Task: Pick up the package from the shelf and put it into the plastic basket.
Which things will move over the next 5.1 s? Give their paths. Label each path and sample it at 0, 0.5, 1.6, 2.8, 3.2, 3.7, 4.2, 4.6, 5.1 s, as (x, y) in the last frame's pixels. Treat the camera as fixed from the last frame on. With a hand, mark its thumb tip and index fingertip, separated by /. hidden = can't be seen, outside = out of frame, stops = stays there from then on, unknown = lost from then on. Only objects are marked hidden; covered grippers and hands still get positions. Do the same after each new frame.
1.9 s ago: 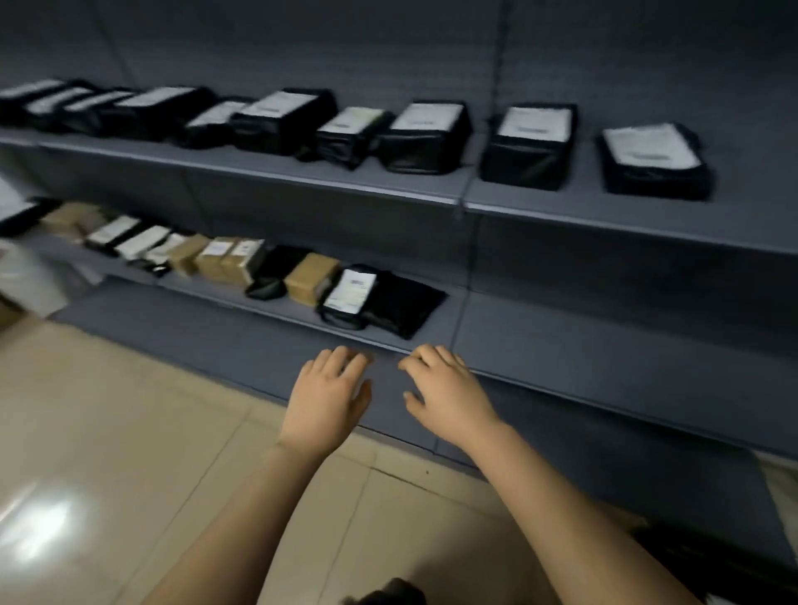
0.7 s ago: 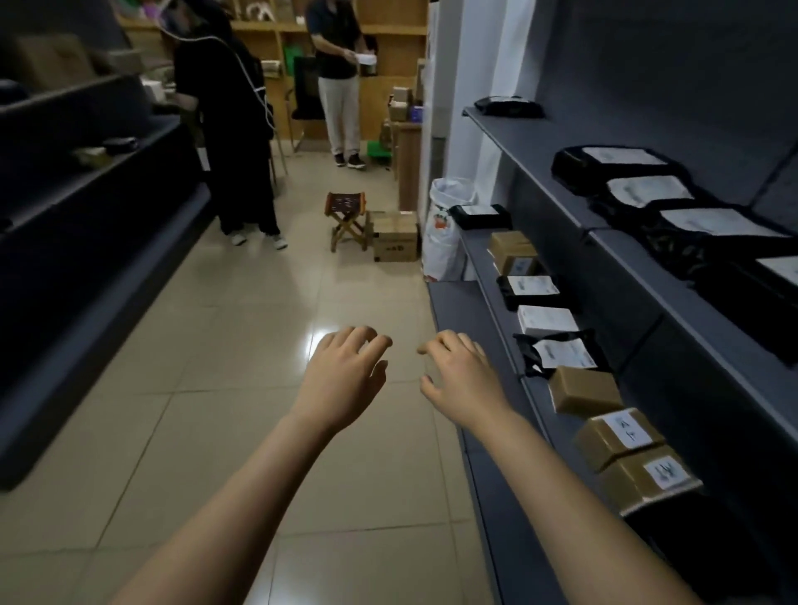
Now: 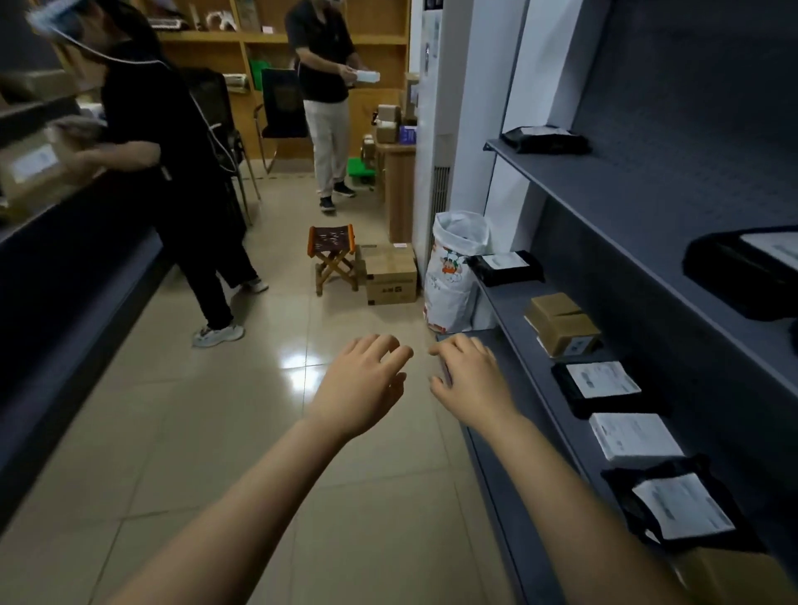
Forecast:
small cardboard box with shipping label: (552, 311) (552, 311) (552, 311) (530, 303) (526, 297) stops
left hand: (398, 383)/(404, 360) (416, 266)/(422, 250) (491, 267)/(498, 271) (508, 298)/(520, 291) (504, 300)/(521, 279) (506, 295)/(519, 285) (504, 295)/(519, 281) (512, 291)/(524, 287) (509, 288)/(512, 285)
right hand: (432, 370)/(429, 346) (448, 264)/(448, 252) (506, 294)/(518, 294) (514, 310)/(541, 314) (510, 305)/(526, 305) (514, 301)/(532, 294) (512, 300)/(521, 292) (519, 299)/(531, 300) (526, 302)/(550, 309)

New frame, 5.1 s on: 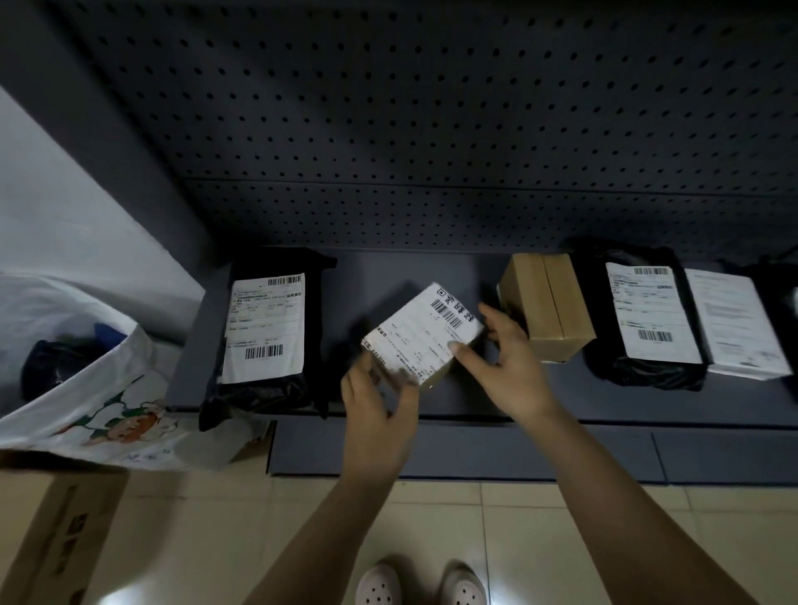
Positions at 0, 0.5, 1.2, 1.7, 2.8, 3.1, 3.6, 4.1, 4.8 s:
small cardboard box with shipping label: (423, 336) (430, 344) (441, 354) (530, 428) hidden hidden hidden hidden hidden
left hand: (418, 377)/(381, 351) (397, 369)/(372, 338) (422, 391)/(407, 338) (458, 492)/(461, 387) unknown
right hand: (451, 346)/(478, 304) (467, 338)/(474, 305) (469, 378)/(466, 364) (558, 467)/(549, 415) unknown

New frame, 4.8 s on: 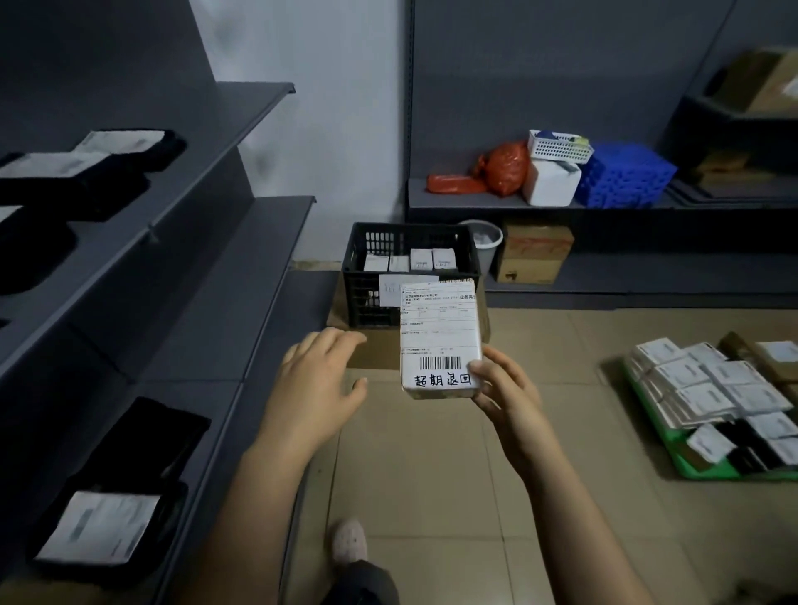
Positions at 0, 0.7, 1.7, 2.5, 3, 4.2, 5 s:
small cardboard box with shipping label: (440, 338) (404, 183) (428, 231) (445, 282) (446, 288) (449, 276) (449, 276)
left hand: (361, 377)/(363, 339) (360, 195)/(362, 179) (414, 224)/(411, 226) (441, 285)/(436, 277) (436, 294)/(439, 285) (405, 195)/(404, 193) (364, 163)/(355, 163)
right hand: (470, 367)/(474, 348) (418, 193)/(422, 191) (435, 228)/(438, 234) (450, 283)/(460, 284) (458, 292)/(462, 276) (421, 203)/(421, 198) (375, 173)/(371, 168)

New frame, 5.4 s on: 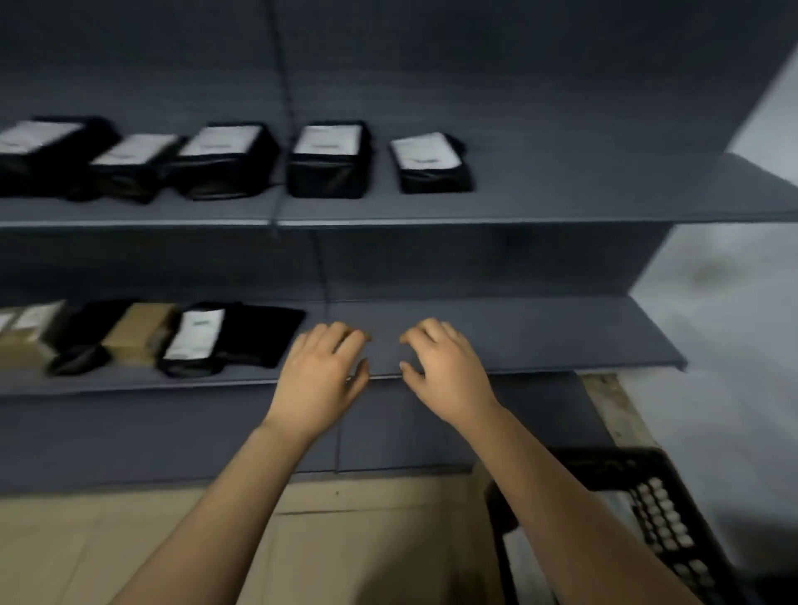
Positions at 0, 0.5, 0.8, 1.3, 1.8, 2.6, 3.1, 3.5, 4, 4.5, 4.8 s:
left hand: (364, 362)/(361, 344) outside outside outside outside outside outside outside outside outside outside
right hand: (405, 361)/(405, 342) outside outside outside outside outside outside outside outside outside outside

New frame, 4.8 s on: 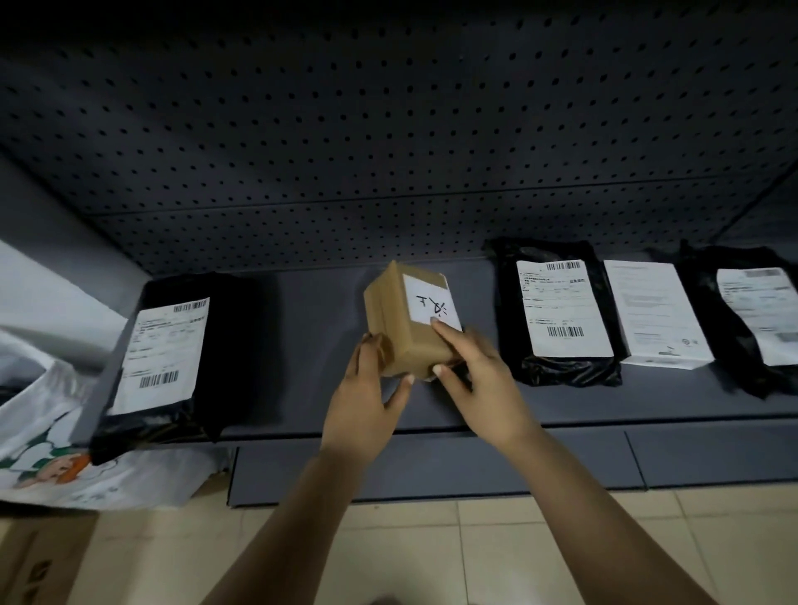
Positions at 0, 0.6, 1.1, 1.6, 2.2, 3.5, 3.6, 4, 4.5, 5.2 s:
small cardboard box with shipping label and handwritten sticker: (413, 319) (397, 328) (359, 328) (333, 334) (358, 318) (371, 340) (378, 337) (388, 336) (428, 375) hidden
left hand: (411, 374)/(381, 333) (398, 381)/(381, 326) (342, 383)/(323, 345) (334, 381)/(301, 332) (380, 355)/(331, 310) (369, 378)/(354, 339) (365, 373)/(357, 337) (363, 387)/(361, 338) (355, 446)/(344, 386) unknown
right hand: (440, 365)/(434, 319) (418, 373)/(430, 330) (388, 365)/(387, 331) (361, 374)/(351, 344) (424, 339)/(405, 323) (402, 378)/(408, 324) (412, 367)/(413, 331) (410, 374)/(417, 355) (459, 455)/(470, 388) unknown

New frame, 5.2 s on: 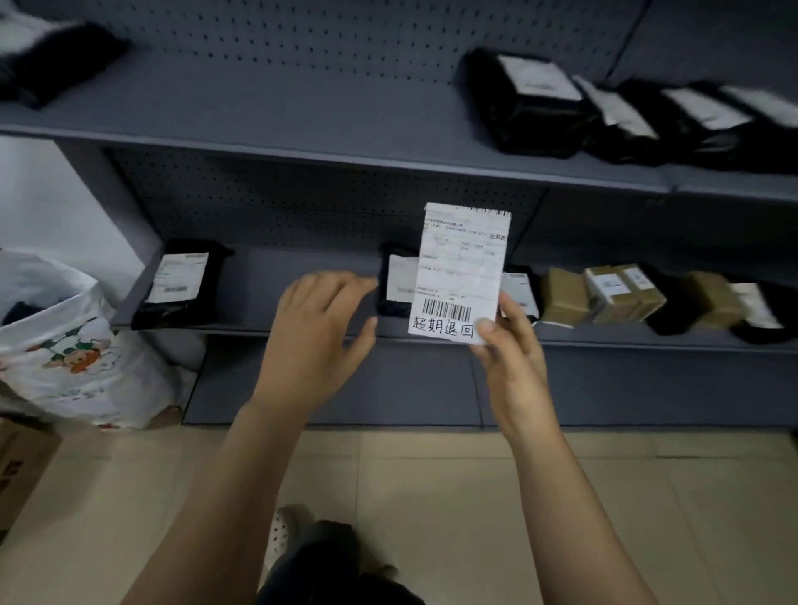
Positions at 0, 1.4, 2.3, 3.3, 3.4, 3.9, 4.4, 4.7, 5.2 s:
small cardboard box with shipping label and handwritten sticker: (459, 273) (788, 371) outside outside outside outside outside outside outside
left hand: (368, 316)/(366, 281) (639, 303)/(662, 277) outside outside outside outside outside outside outside
right hand: (477, 327)/(486, 292) (760, 411)/(762, 406) outside outside outside outside outside outside outside

